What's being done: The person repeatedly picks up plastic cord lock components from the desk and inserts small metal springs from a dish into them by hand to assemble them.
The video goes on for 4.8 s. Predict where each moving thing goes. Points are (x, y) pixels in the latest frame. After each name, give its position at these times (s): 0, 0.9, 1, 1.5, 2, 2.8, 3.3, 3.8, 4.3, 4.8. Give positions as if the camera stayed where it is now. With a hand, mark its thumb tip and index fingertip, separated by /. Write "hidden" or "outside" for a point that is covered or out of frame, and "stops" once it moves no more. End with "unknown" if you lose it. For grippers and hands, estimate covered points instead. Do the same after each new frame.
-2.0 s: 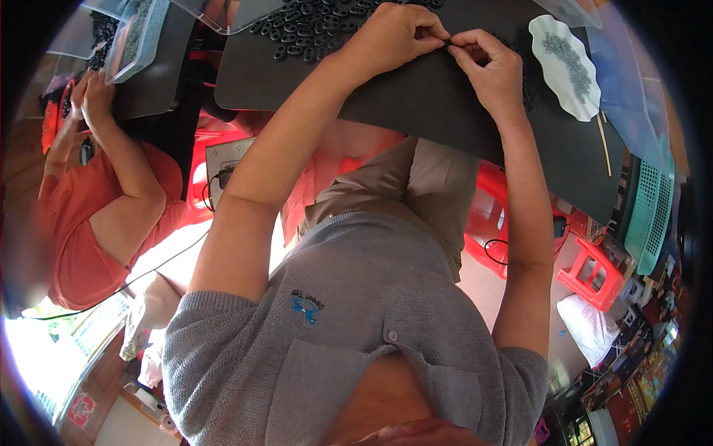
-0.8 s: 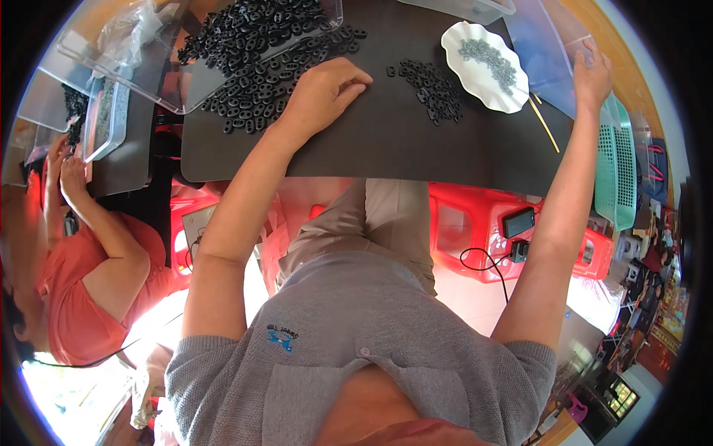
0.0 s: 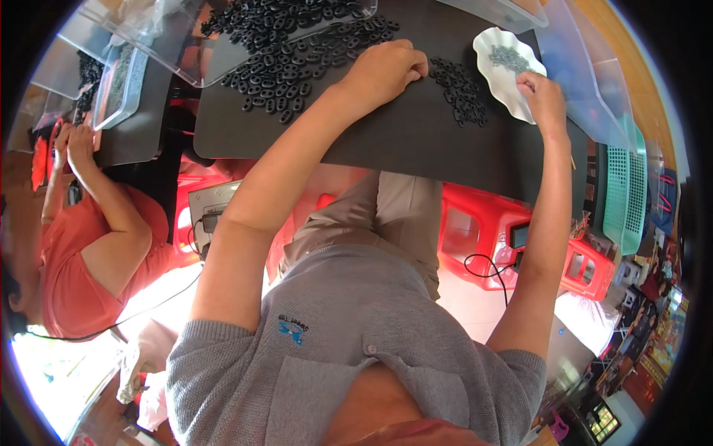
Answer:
small black cord lock plunger: hidden (424, 68) (423, 66) (425, 64) (424, 57) (425, 63) (423, 68) (423, 59) (406, 75) (395, 81)
tiny metal spring: hidden hidden hidden (443, 62) (429, 59) (427, 61) hidden hidden hidden hidden
left hand: (419, 76)/(421, 68) (418, 71)/(419, 64) (418, 70)/(419, 64) (422, 68)/(426, 61) (417, 61)/(418, 52) (419, 67)/(421, 58) (417, 72)/(417, 66) (418, 61)/(416, 54) (322, 49)/(321, 39) (319, 56)/(317, 45)
right hand: (520, 85)/(520, 81) (526, 88)/(526, 86) (529, 86)/(531, 86) (449, 65)/(447, 60) (438, 59)/(434, 54) (431, 63)/(431, 59) (427, 69)/(425, 66) (427, 63)/(428, 48) (412, 75)/(414, 61) (399, 83)/(402, 74)

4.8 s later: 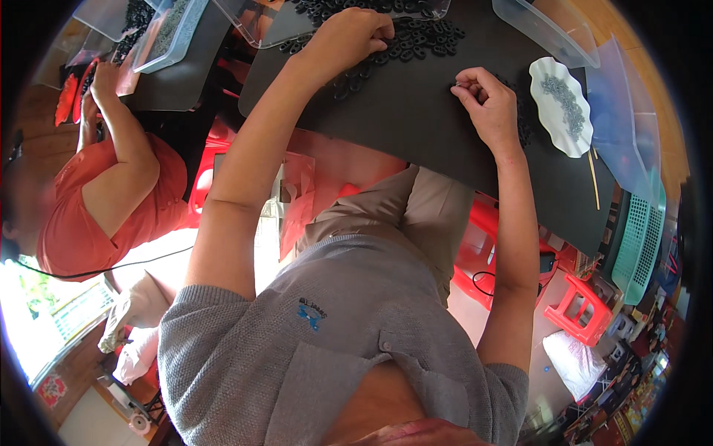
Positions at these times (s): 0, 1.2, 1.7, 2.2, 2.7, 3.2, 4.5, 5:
small black cord lock plunger: (453, 86) (457, 80) (451, 83) (479, 89) (457, 96) (458, 97) (454, 104) hidden
black oval cord lock housing: hidden hidden (438, 53) (441, 69) (457, 84) (454, 93) (451, 103) (453, 108)
left hand: (384, 44)/(384, 34) (390, 43)/(383, 32) (429, 61)/(425, 51) (437, 77)/(434, 64) (450, 86)/(455, 76) (448, 94)/(452, 83) (444, 103)/(448, 96) (443, 108)/(446, 103)
right hand: (456, 89)/(461, 81) (459, 84)/(464, 78) (457, 87)/(458, 81) (480, 92)/(482, 85) (459, 103)/(467, 91) (454, 103)/(463, 95) (454, 110)/(459, 101) (454, 112)/(460, 108)

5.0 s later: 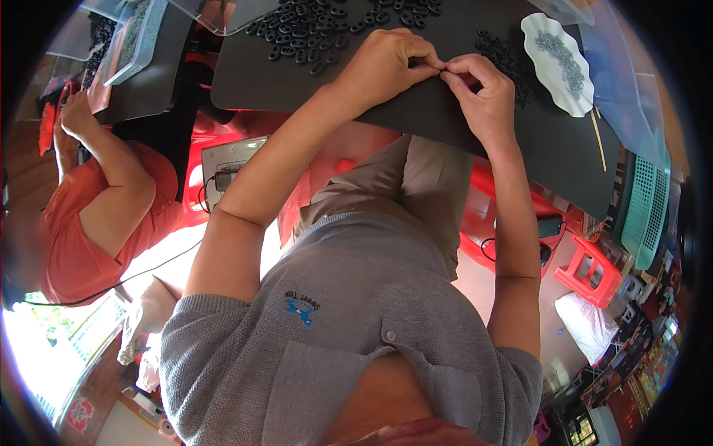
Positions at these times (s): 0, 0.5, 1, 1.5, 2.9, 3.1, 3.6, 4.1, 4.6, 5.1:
small black cord lock plunger: hidden hidden hidden hidden (469, 51) (470, 45) (462, 44) (461, 37) stops
tiny metal spring: hidden hidden hidden hidden hidden hidden hidden hidden (548, 48) (484, 38)
left hand: (432, 70)/(435, 65) (436, 62)/(443, 48) (434, 66)/(441, 56) (477, 92)/(489, 80) (464, 49)/(467, 43) (464, 43)/(466, 38) (458, 46)/(464, 39) (459, 40)/(465, 32) stops
right hand: (445, 74)/(450, 70) (531, 52)/(536, 50) (603, 74)/(604, 69) (569, 83)/(570, 74) (576, 79)/(576, 74) (574, 80)/(575, 77) (560, 67)/(559, 64) (551, 54)/(548, 48) (553, 50)/(551, 45) (495, 41)/(492, 37)

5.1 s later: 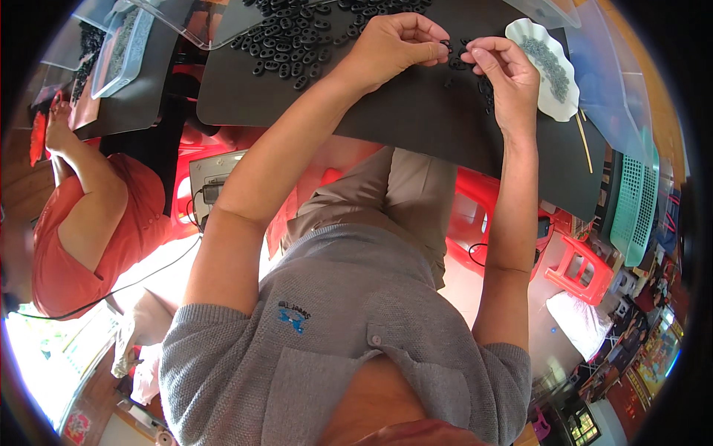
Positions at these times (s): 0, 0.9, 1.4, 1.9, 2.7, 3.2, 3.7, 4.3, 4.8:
small black cord lock plunger: (446, 46) (448, 51) (453, 55) (454, 57) (436, 71) (458, 65) (450, 62) (443, 67) (430, 65)
left hand: (443, 50)/(444, 40) (446, 54)/(447, 45) (446, 59)/(446, 53) (449, 60)/(448, 53) (383, 54)/(391, 41) (368, 36)/(366, 25) (353, 23)/(356, 19) (370, 39)/(369, 29) (368, 35)/(365, 23)
right hand: (477, 49)/(474, 45) (457, 54)/(457, 48) (460, 58)/(458, 49) (463, 58)/(459, 54) (429, 76)/(432, 70) (457, 70)/(462, 67) (448, 66)/(451, 60) (442, 73)/(443, 65) (434, 69)/(433, 63)

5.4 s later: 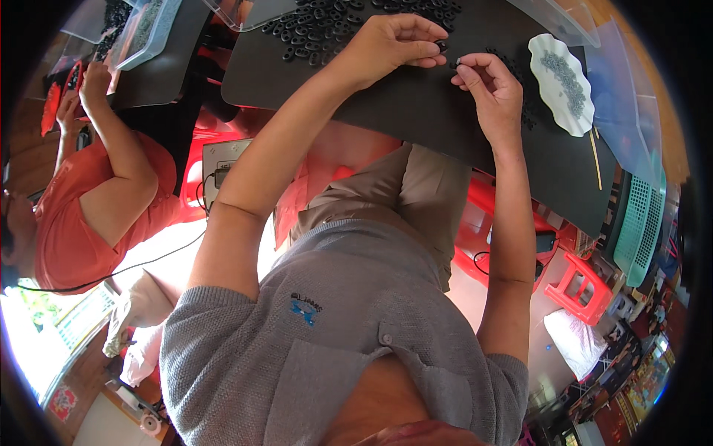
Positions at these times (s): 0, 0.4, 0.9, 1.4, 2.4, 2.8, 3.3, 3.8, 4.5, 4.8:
black oval cord lock housing: (441, 46) (450, 52) (451, 62) (447, 73) (448, 80) (448, 79) (448, 80) (653, 101) hidden hidden
left hand: (438, 47)/(442, 41) (442, 51)/(446, 43) (443, 62)/(446, 52) (441, 74)/(446, 67) (440, 80)/(445, 73) (441, 79)/(446, 72) (439, 79)/(445, 72) (445, 76)/(454, 69) (440, 81)/(449, 76) (440, 79)/(450, 75)
right hand: (460, 67)/(459, 64) (455, 67)/(462, 61) (452, 69)/(460, 63) (450, 80)/(457, 73) (451, 84)/(459, 80) (451, 84)/(459, 80) (451, 84)/(457, 83) (650, 105)/(654, 98) (553, 65)/(550, 53) (562, 85)/(560, 77)

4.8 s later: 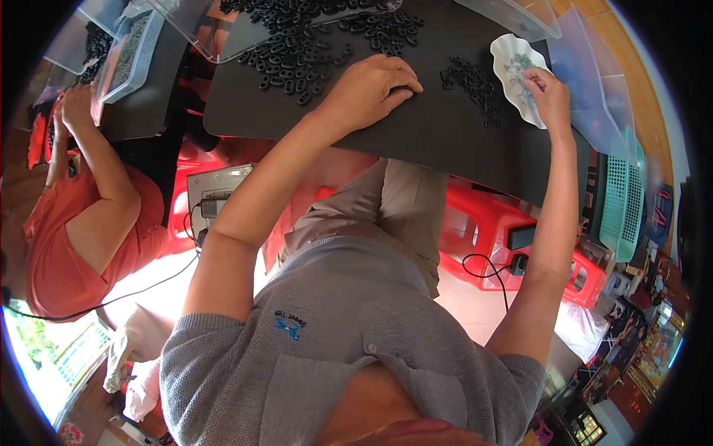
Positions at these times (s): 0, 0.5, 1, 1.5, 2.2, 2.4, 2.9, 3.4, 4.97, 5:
small black cord lock plunger: hidden hidden hidden hidden (431, 61) (433, 60) (432, 63) (433, 64) (420, 75) (418, 76)
tiny metal spring: hidden (529, 87) (530, 82) (539, 77) (435, 59) (445, 59) (438, 63) (436, 63) hidden hidden
left hand: (407, 94)/(416, 88) (414, 90)/(419, 83) (439, 86)/(439, 75) (451, 88)/(451, 80) (431, 64)/(430, 63) (429, 63)/(428, 62) (430, 65)/(428, 63) (430, 67)/(428, 65) (365, 67)/(366, 52) (350, 62)/(350, 49)
right hand: (526, 81)/(524, 73) (531, 86)/(534, 83) (533, 85)/(534, 82) (538, 78)/(539, 75) (438, 60)/(439, 57) (444, 62)/(445, 59) (443, 65)/(441, 60) (440, 65)/(437, 61) (427, 74)/(429, 71) (425, 76)/(426, 72)

